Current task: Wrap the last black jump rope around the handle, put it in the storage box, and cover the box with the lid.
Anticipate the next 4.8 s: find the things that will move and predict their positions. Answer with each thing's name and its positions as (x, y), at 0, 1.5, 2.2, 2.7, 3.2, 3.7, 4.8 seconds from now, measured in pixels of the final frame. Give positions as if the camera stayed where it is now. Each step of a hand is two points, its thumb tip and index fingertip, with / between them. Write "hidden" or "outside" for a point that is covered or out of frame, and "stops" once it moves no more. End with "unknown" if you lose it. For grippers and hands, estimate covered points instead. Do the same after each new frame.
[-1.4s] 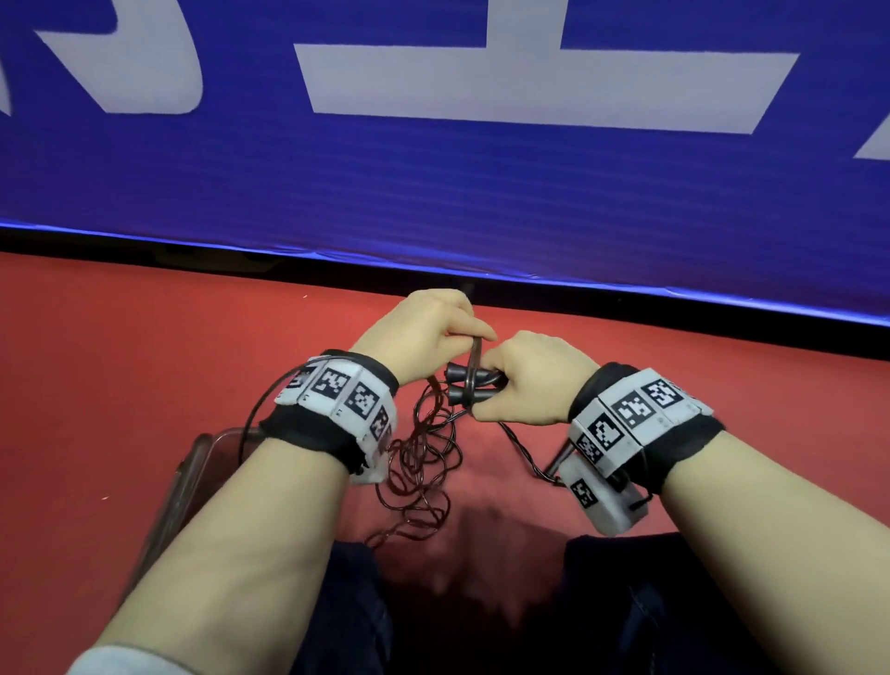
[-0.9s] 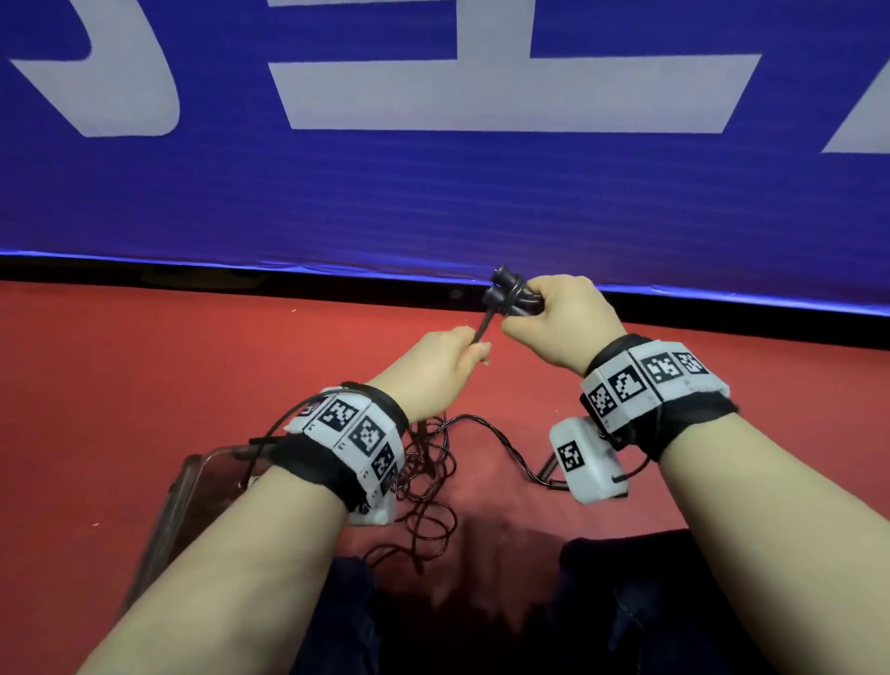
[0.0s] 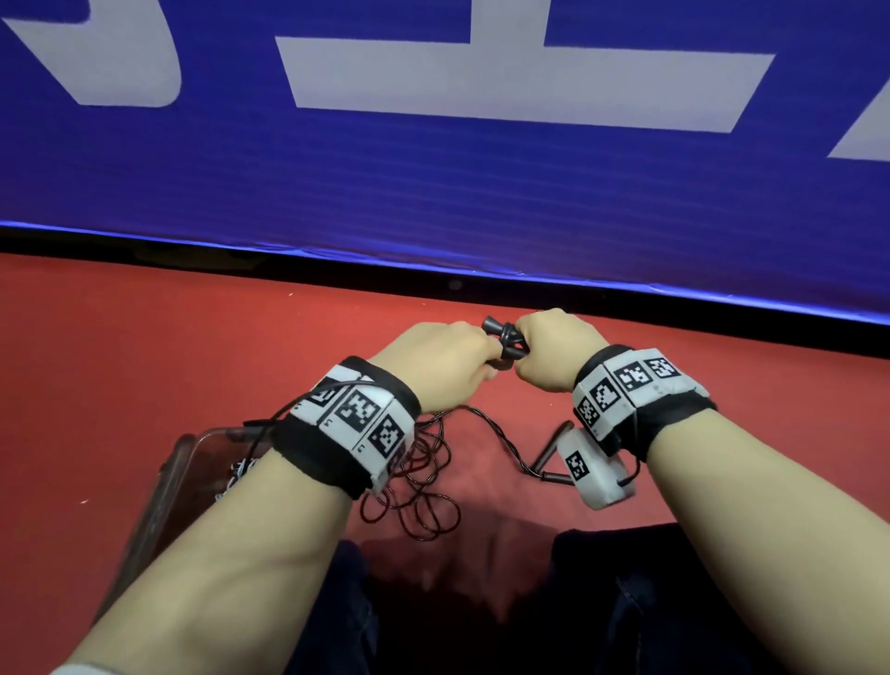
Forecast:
black jump rope: (509, 341) (506, 339) (467, 362) (512, 286) (499, 373) (489, 368) (520, 282)
left hand: (495, 361)/(491, 363) (466, 356)/(474, 358) (469, 338)/(501, 325) (496, 324)/(490, 335) (478, 363)/(486, 368) (475, 327)/(502, 324) (506, 317)/(512, 337)
right hand: (524, 356)/(526, 356) (529, 354)/(530, 350) (480, 400)/(491, 382) (510, 322)/(527, 313) (522, 374)/(519, 378) (512, 405)/(519, 381) (517, 329)/(535, 319)

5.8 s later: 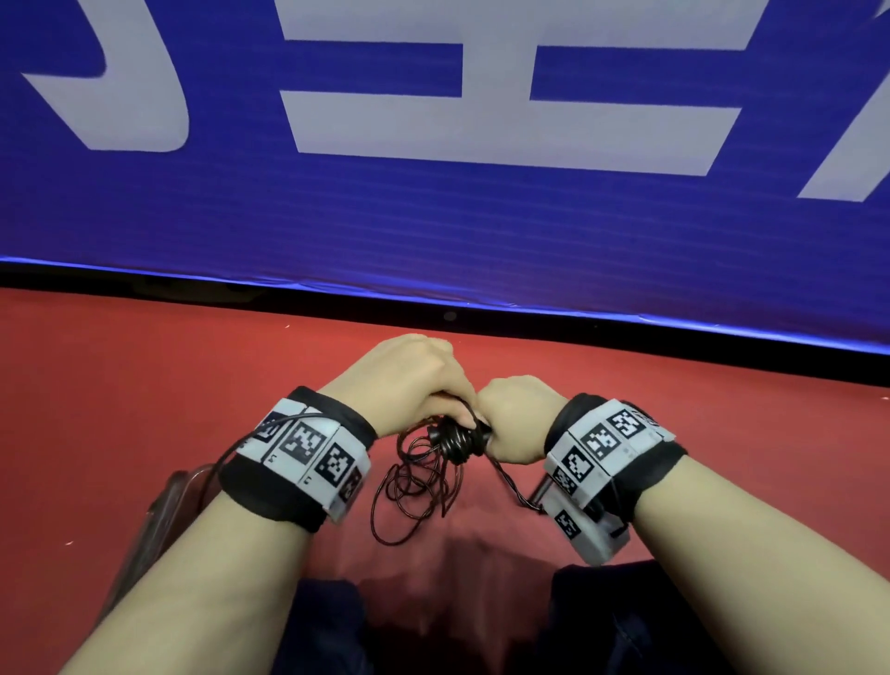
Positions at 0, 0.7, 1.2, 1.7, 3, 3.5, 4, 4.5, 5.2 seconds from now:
black jump rope: (460, 438) (479, 368) (493, 327) (473, 327) (509, 363) (449, 443) (472, 325) (484, 355) (446, 423)
left hand: (486, 421)/(480, 415) (462, 361)/(478, 345) (479, 359)/(487, 377) (494, 304)/(463, 352) (469, 384)/(491, 382) (443, 362)/(487, 362) (479, 368)/(493, 356) (466, 378)/(478, 377) (465, 391)/(475, 389)
right hand: (477, 428)/(483, 430) (482, 412)/(508, 398) (491, 366)/(518, 356) (489, 375)/(500, 343) (537, 389)/(537, 387) (503, 450)/(499, 447) (484, 383)/(488, 365) (518, 384)/(512, 382) (489, 460)/(492, 442)

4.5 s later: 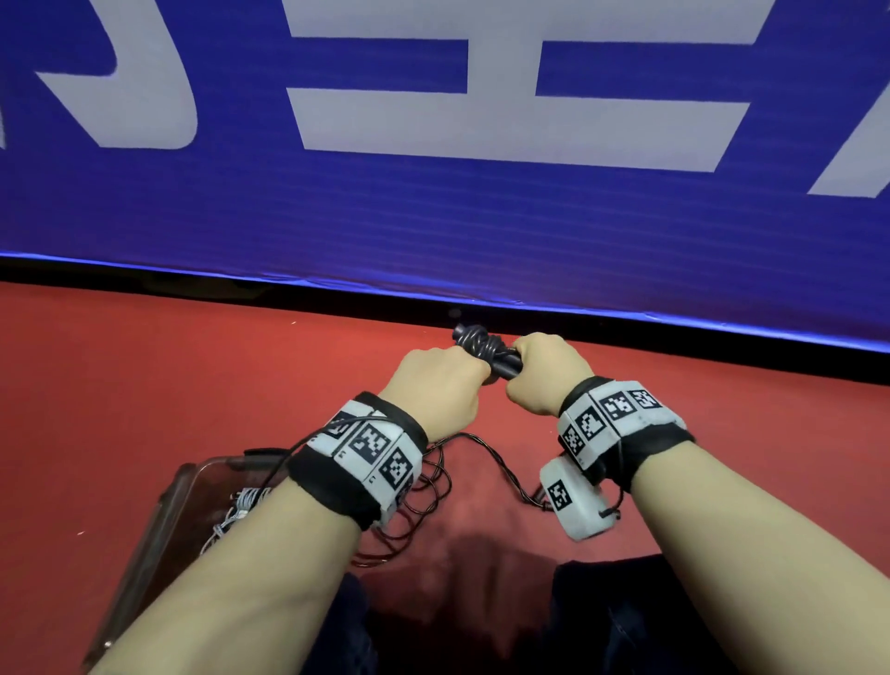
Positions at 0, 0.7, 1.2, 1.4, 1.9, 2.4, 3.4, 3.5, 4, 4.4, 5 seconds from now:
black jump rope: (487, 351) (448, 417) (510, 319) (513, 339) (469, 422) (470, 342) (476, 424) (468, 430) (461, 357) (483, 317) (513, 317)
left hand: (468, 373)/(480, 372) (467, 386)/(478, 384) (498, 365)/(480, 384) (482, 378)/(479, 386) (446, 355)/(491, 345) (467, 366)/(476, 360) (498, 403)/(477, 390) (496, 410)/(486, 386) (469, 332)/(470, 354) (479, 301)/(484, 301) (478, 367)/(494, 354)
right hand: (520, 380)/(515, 378) (490, 454)/(492, 435) (525, 363)/(535, 353) (540, 368)/(541, 365) (523, 435)/(519, 426) (493, 410)/(499, 386) (513, 407)/(504, 409) (501, 405)/(488, 413) (536, 340)/(540, 270) (452, 356)/(458, 326) (490, 358)/(505, 336)

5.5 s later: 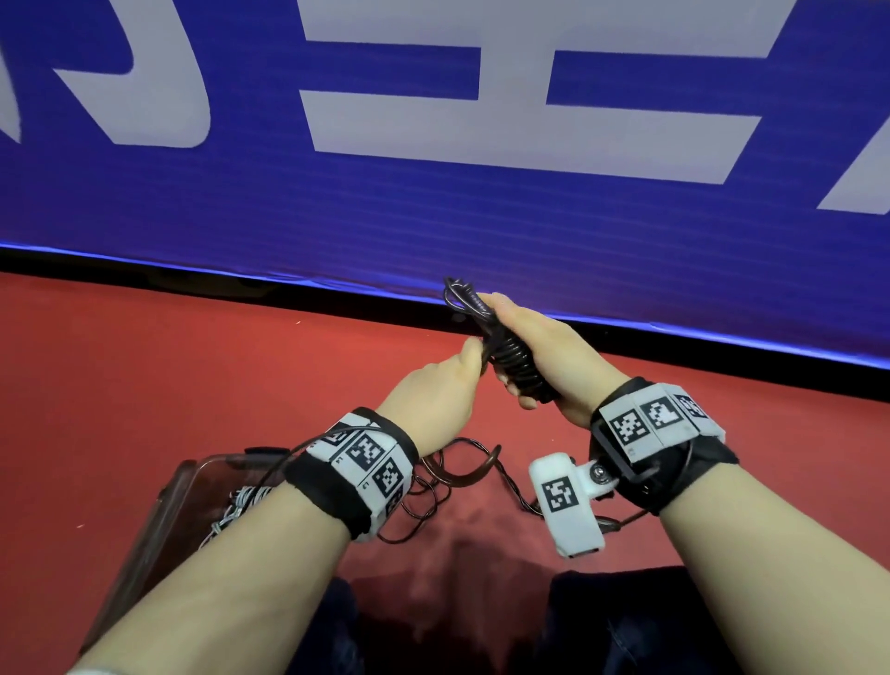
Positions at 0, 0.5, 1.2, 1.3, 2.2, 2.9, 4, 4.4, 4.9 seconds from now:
black jump rope: (506, 351) (501, 366) (460, 444) (461, 428) (515, 370) (508, 397) (499, 346) (507, 350) (486, 353)
left hand: (464, 373)/(476, 363) (443, 374)/(456, 394) (468, 383)/(440, 394) (456, 381)/(448, 391) (507, 388)/(494, 394) (469, 396)/(471, 411) (485, 338)/(487, 337) (477, 309)/(493, 318) (476, 302)/(495, 318)
right hand: (488, 292)/(463, 317) (486, 330)/(470, 363) (449, 439)/(488, 450) (456, 420)/(476, 422) (494, 325)/(499, 351) (477, 355)/(482, 384) (475, 348)/(476, 329) (492, 296)/(474, 324) (488, 296)/(460, 330)

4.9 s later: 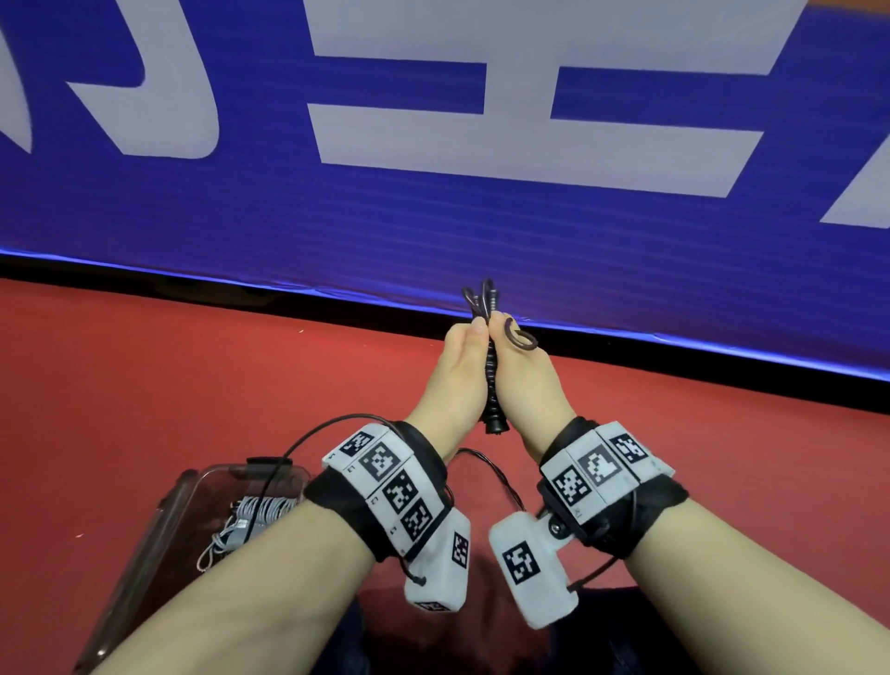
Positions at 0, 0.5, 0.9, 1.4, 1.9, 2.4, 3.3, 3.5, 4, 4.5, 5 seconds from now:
black jump rope: (492, 365) (482, 363) (481, 364) (478, 363) (481, 368) (475, 379) (487, 375) (499, 378) (469, 367) (374, 370) (217, 384)
left hand: (482, 314)/(502, 330) (470, 296)/(507, 325) (474, 303)/(517, 327) (469, 311)/(484, 310) (477, 318)/(485, 294) (469, 323)/(464, 331) (444, 347)/(467, 330) (436, 364)/(473, 336) (401, 366)/(418, 349) (323, 369)/(342, 347) (181, 344)/(212, 365)
right hand: (494, 308)/(466, 342) (498, 317)/(490, 304) (509, 312)/(511, 300) (513, 315)/(519, 322) (515, 322)/(519, 342) (504, 334)/(478, 333) (456, 362)/(464, 323) (475, 372)/(476, 341) (461, 386)/(479, 371) (365, 394)/(382, 343) (223, 415)/(246, 379)

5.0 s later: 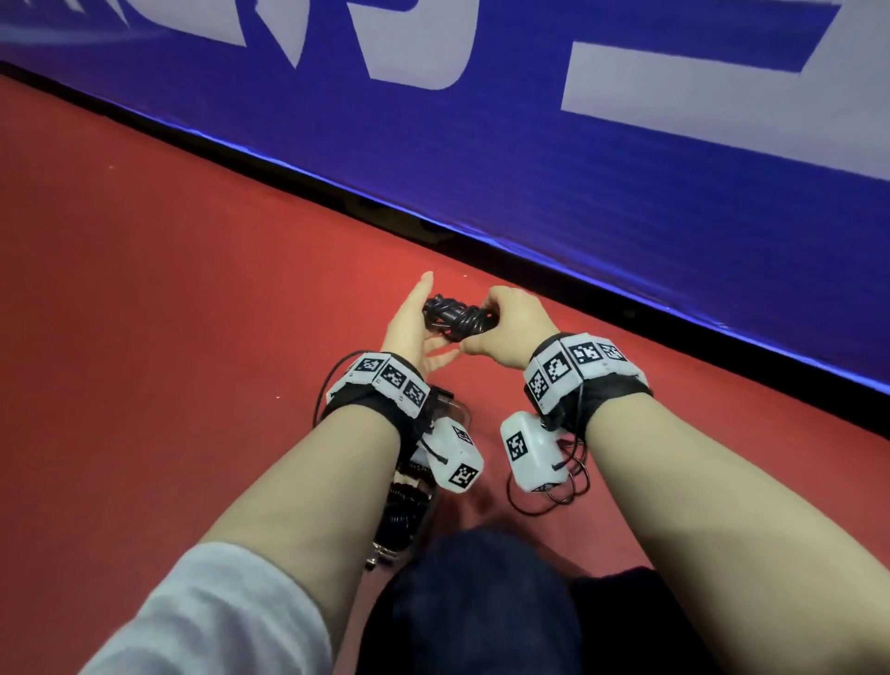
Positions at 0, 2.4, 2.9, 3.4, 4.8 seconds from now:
black jump rope: (458, 317) hidden hidden hidden (451, 468)
black jump rope: (567, 476) (567, 476) (567, 476) (567, 476) (597, 459)
right hand: (459, 347)/(483, 320) (425, 433)/(415, 440) (574, 402)/(571, 404) (735, 471)/(723, 467) (718, 547)/(715, 523)

